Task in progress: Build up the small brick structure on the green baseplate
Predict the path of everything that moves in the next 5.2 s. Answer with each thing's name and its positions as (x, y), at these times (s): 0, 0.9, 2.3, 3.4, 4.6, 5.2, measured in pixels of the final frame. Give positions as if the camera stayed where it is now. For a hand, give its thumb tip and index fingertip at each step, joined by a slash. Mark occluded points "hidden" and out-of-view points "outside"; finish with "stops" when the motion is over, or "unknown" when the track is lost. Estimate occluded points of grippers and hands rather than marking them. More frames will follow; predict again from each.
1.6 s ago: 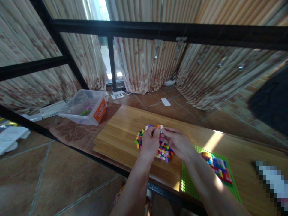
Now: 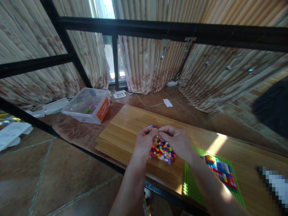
handful of dark green bricks: hidden hidden (128, 132) (129, 132) (137, 133) (125, 134)
left hand: (159, 129)/(156, 134) (162, 130)/(160, 132) (128, 126)/(127, 126) (129, 126)/(128, 126) (135, 127)/(134, 126) (124, 127)/(124, 126)
right hand: (159, 133)/(157, 133) (166, 133)/(165, 138) (152, 132)/(149, 132) (146, 138)/(146, 137) (146, 124)/(143, 120) (143, 133)/(139, 132)

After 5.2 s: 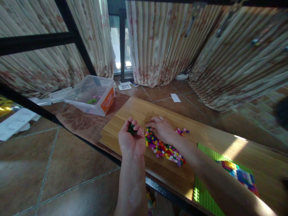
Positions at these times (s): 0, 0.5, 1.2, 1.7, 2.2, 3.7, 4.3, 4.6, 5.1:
handful of dark green bricks: (132, 129) (136, 129) (133, 129) (130, 128) hidden (137, 129) (150, 133) (147, 132) (139, 129)
left hand: (130, 121)/(130, 120) (136, 121)/(137, 120) (149, 120)/(149, 125) (130, 120)/(130, 121) (140, 120)/(141, 124) (140, 120)/(140, 123) (156, 121)/(155, 130) (153, 122)/(152, 127) (141, 122)/(144, 122)
right hand: (151, 129)/(145, 128) (153, 128)/(151, 129) (157, 126)/(154, 126) (147, 132)/(144, 132) (148, 124)/(144, 126) (149, 128)/(148, 128) (154, 124)/(152, 123) (159, 126)/(155, 126) (176, 139)/(169, 139)

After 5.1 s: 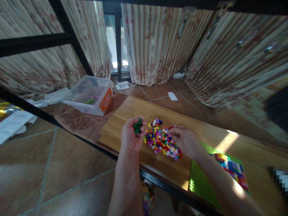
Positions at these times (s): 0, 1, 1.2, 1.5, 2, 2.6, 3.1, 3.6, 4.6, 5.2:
handful of dark green bricks: (137, 127) (139, 127) (140, 127) (140, 127) (153, 129) (167, 133) hidden hidden (156, 134) (156, 135)
left hand: (139, 120)/(142, 120) (143, 117)/(143, 120) (144, 117)/(144, 119) (144, 118)/(144, 120) (159, 123)/(159, 128) (177, 131)/(179, 137) (164, 134)/(161, 143) (168, 131)/(165, 141) (154, 124)/(157, 126) (156, 125)/(158, 126)
right hand: (173, 135)/(166, 136) (169, 143)/(165, 143) (170, 141)/(166, 141) (168, 144)/(163, 145) (172, 133)/(169, 129) (180, 133)/(178, 129) (185, 136)/(183, 132) (184, 138)/(181, 133) (175, 135)/(172, 135) (175, 137)/(171, 136)

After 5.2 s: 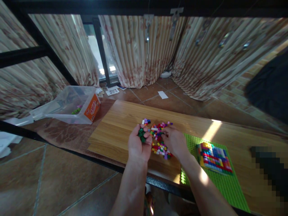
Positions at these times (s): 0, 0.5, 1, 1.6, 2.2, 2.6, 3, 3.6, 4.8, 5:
handful of dark green bricks: (142, 135) (142, 135) hidden hidden (160, 139) (144, 133) (143, 133) (154, 136) stops
left hand: (141, 126)/(143, 127) (142, 126)/(143, 127) (162, 128)/(160, 136) (164, 130)/(165, 136) (161, 127)/(164, 130) (145, 124)/(147, 124) (142, 124)/(146, 124) (153, 126)/(156, 127) stops
right hand: (164, 134)/(161, 134) (162, 135)/(160, 136) (167, 135)/(163, 135) (170, 133)/(167, 130) (165, 136)/(162, 134) (164, 129)/(159, 127) (161, 131)/(158, 129) (165, 130)/(159, 128) (173, 144)/(169, 138) (174, 145)/(169, 140)

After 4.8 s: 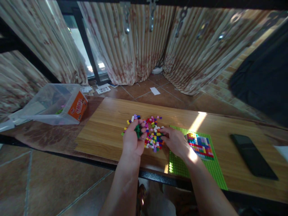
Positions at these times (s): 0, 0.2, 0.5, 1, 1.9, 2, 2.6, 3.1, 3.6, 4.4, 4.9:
handful of dark green bricks: (138, 130) (139, 130) (140, 130) (146, 134) (151, 130) (150, 131) hidden hidden (142, 131) stops
small green brick: hidden hidden hidden (163, 132) (162, 129) (161, 130) (166, 127) hidden hidden hidden hidden
left hand: (140, 121)/(141, 121) (141, 121)/(142, 122) (141, 121)/(143, 122) (150, 123)/(152, 125) (162, 126)/(162, 130) (160, 126)/(162, 130) (157, 124)/(157, 131) (160, 125)/(158, 131) (145, 124)/(147, 123) (145, 121)/(148, 124) (145, 121)/(147, 124)
right hand: (163, 137)/(158, 132) (163, 138)/(159, 134) (162, 137)/(161, 136) (162, 134)/(159, 132) (162, 128)/(162, 126) (163, 129)/(162, 126) (167, 124)/(166, 125) (160, 128)/(159, 127) (163, 134)/(161, 132) (159, 139)/(156, 142) (164, 136)/(160, 138)

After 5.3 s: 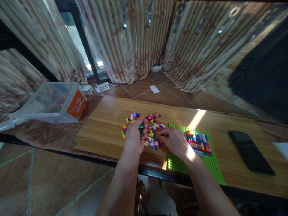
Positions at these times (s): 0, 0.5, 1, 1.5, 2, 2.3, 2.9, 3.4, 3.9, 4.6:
handful of dark green bricks: (141, 129) (143, 130) (147, 129) (150, 128) (142, 125) (141, 125) (141, 125) (148, 128) (155, 132) (141, 129)
small green brick: hidden hidden (163, 124) (161, 126) (166, 133) (163, 136) (163, 135) (164, 134) (165, 126) hidden
left hand: (144, 119)/(146, 121) (146, 119)/(147, 123) (160, 124)/(161, 129) (159, 124)/(160, 129) (149, 124)/(152, 128) (148, 124)/(151, 127) (148, 122)/(151, 127) (148, 120)/(151, 123) (153, 122)/(156, 121) (137, 117)/(141, 122)
right hand: (162, 136)/(159, 136) (163, 135)/(161, 137) (164, 123)/(164, 126) (163, 124)/(163, 127) (163, 127)/(161, 130) (156, 137)/(154, 138) (155, 138)/(153, 139) (156, 133)/(154, 135) (167, 122)/(164, 119) (162, 130)/(158, 129)

